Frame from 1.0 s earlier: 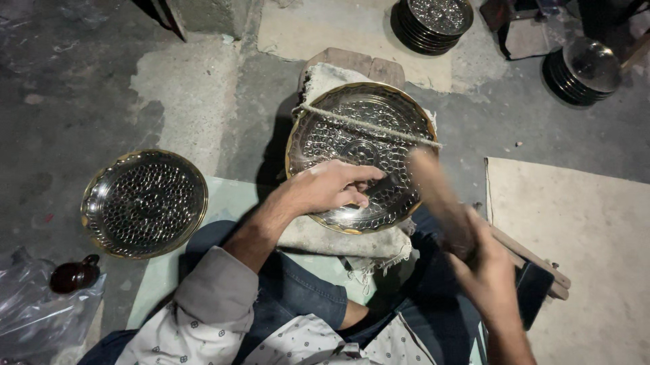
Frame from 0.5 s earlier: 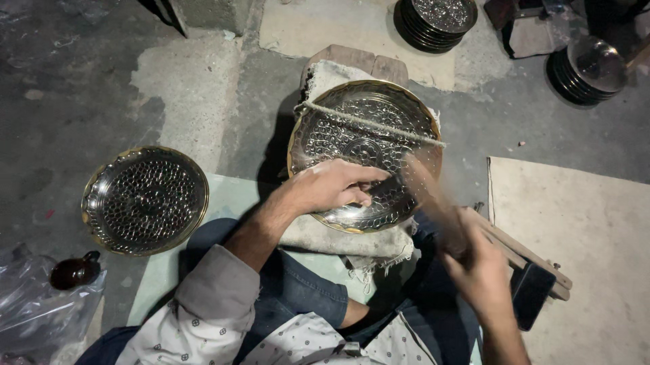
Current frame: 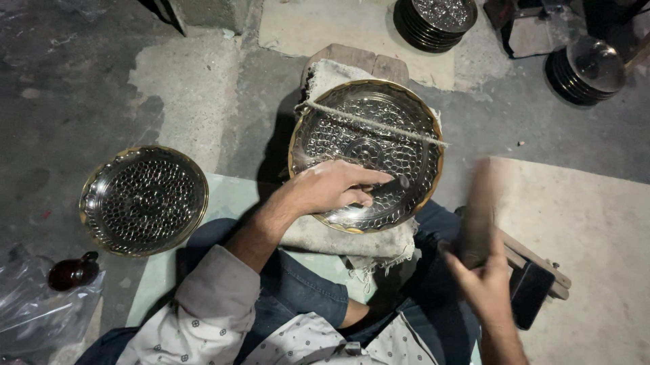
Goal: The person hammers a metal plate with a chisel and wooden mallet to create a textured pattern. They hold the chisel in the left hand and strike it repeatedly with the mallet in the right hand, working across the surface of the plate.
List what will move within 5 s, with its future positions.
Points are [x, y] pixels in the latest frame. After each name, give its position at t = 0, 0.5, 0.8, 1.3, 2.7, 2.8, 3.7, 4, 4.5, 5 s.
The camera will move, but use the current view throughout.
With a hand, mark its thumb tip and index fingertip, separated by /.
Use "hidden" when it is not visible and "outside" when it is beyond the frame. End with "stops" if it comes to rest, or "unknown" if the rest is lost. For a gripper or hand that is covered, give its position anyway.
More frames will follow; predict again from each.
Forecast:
wooden mallet stick: [480, 215] [473, 229] [446, 250] [456, 254] [449, 243] [482, 251] [443, 283] [510, 289] [451, 265] [438, 258]
dark metal chisel: [388, 187] [386, 191] [388, 189] [399, 197] [399, 199] [399, 198] [394, 211] stops
left hand: [369, 203]/[390, 178] [367, 210]/[390, 182] [373, 206]/[392, 180] [377, 210]/[403, 187] [375, 211]/[401, 190] [376, 210]/[401, 191] [367, 220]/[394, 203] [369, 219]/[397, 203] stops
right hand: [447, 257]/[475, 217] [447, 276]/[473, 232] [441, 299]/[469, 256] [440, 299]/[477, 265] [441, 287]/[473, 247] [447, 282]/[479, 254] [420, 332]/[454, 294] [429, 310]/[480, 286] [425, 304]/[471, 268] [425, 306]/[465, 270]

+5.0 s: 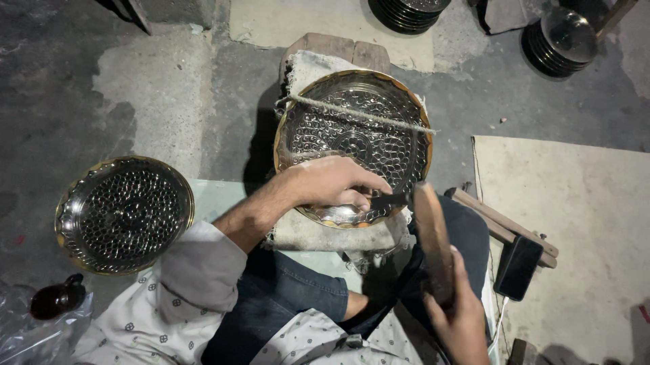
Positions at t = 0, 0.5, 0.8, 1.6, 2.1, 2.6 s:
wooden mallet stick: [434, 243] [472, 253] [446, 251] [424, 205] [478, 93] [399, 136]
dark metal chisel: [388, 202] [391, 200] [389, 198] [329, 166] [336, 160] [336, 156]
left hand: [365, 208]/[392, 192] [365, 210]/[390, 191] [361, 210]/[387, 189] [337, 184]/[324, 153] [341, 183]/[330, 149] [340, 183]/[331, 151]
right hand: [425, 291]/[461, 252] [419, 298]/[453, 254] [426, 296]/[463, 259] [428, 252]/[444, 214] [446, 170]/[463, 118] [443, 176]/[441, 125]

